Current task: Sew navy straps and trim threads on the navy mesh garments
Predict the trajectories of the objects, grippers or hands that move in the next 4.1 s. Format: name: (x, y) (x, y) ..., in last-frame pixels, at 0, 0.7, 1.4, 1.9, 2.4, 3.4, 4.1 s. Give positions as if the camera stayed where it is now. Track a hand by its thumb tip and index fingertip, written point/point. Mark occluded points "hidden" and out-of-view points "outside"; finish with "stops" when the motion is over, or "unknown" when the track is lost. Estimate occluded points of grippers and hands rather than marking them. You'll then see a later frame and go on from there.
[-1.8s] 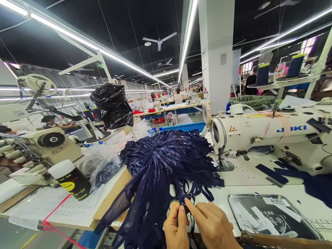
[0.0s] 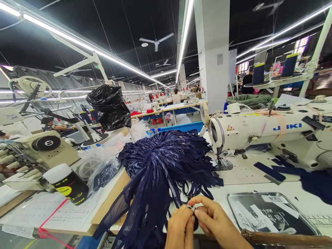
navy mesh garment with straps: (186, 210) (173, 205) (178, 203) (178, 203) (179, 205) (180, 209) (186, 215)
left hand: (192, 217)/(197, 221) (173, 204)/(176, 216) (180, 206)/(182, 211) (180, 206)/(183, 213) (179, 207)/(183, 213) (183, 209)/(188, 215) (191, 219)/(189, 209)
right hand: (196, 210)/(190, 209) (208, 217)/(196, 203) (198, 213)/(186, 202) (198, 213)/(186, 203) (197, 214)/(186, 205) (194, 216)/(182, 207) (194, 204)/(186, 200)

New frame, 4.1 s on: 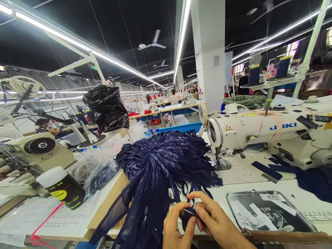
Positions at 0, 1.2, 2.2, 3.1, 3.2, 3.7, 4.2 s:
navy mesh garment with straps: (186, 216) (176, 218) (183, 228) (184, 204) (185, 204) (189, 205) (192, 206)
left hand: (191, 220)/(190, 210) (182, 217)/(181, 214) (187, 228)/(189, 236) (189, 205)/(179, 193) (186, 207)/(181, 208) (191, 210)/(195, 206) (194, 213)/(198, 214)
right hand: (195, 205)/(187, 201) (190, 206)/(179, 199) (198, 234)/(202, 240) (192, 207)/(191, 205) (194, 202)/(194, 207) (199, 209)/(199, 209) (200, 208)/(198, 204)

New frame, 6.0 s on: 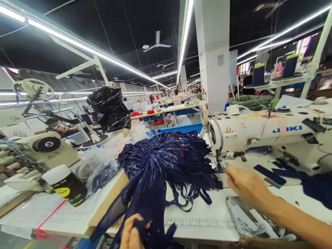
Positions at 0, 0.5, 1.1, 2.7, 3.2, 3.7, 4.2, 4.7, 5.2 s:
navy mesh garment with straps: (162, 219) (161, 224) (170, 234) hidden hidden hidden hidden hidden hidden
yellow-handled thread snips: hidden hidden (213, 227) hidden hidden hidden hidden hidden (212, 219)

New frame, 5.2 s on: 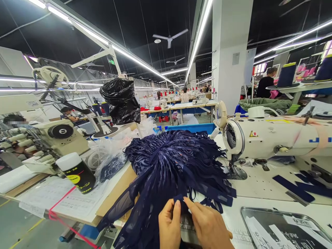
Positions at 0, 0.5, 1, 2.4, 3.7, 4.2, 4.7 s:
navy mesh garment with straps: (179, 201) (180, 206) (181, 205) (186, 203) (186, 205) (201, 221) (177, 203)
yellow-handled thread snips: (229, 234) (229, 224) hidden (235, 233) (234, 220) hidden hidden
left hand: (181, 201)/(182, 212) (183, 201)/(180, 212) (184, 201)/(184, 212) (191, 206)/(191, 217) (185, 213)/(187, 206) (201, 226)/(196, 236) (174, 201)/(176, 215)
right hand: (196, 209)/(185, 199) (197, 212)/(184, 208) (191, 212)/(183, 201) (199, 212)/(188, 197) (201, 214)/(190, 211) (206, 220)/(202, 224) (222, 218)/(209, 203)

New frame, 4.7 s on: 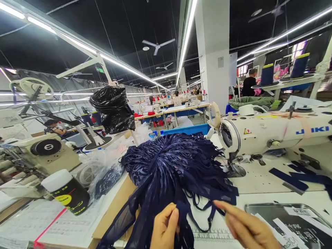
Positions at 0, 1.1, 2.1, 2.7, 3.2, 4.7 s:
navy mesh garment with straps: (182, 211) (188, 211) (195, 210) (203, 213) (194, 218) (184, 217)
left hand: (179, 210)/(182, 224) (186, 211)/(189, 229) (196, 211)/(200, 223) (199, 209)/(203, 222) (204, 221)/(202, 217) (191, 215)/(190, 210)
right hand: (230, 220)/(215, 207) (207, 219)/(194, 208) (200, 214)/(191, 203) (210, 207)/(197, 205) (203, 215)/(195, 204) (197, 211)/(202, 221)

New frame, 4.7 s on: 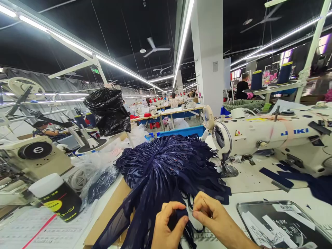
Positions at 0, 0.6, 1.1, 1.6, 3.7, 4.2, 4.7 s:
navy mesh garment with straps: (178, 218) (184, 219) (189, 206) (196, 206) hidden hidden hidden
yellow-handled thread snips: hidden (228, 198) (229, 195) (231, 192) hidden hidden hidden
left hand: (185, 216)/(184, 211) (188, 231)/(191, 241) (195, 210)/(190, 195) unknown
right hand: (190, 211)/(196, 221) (207, 219)/(212, 234) (202, 206)/(200, 205) (210, 211)/(205, 218) (236, 189)/(236, 194) outside outside

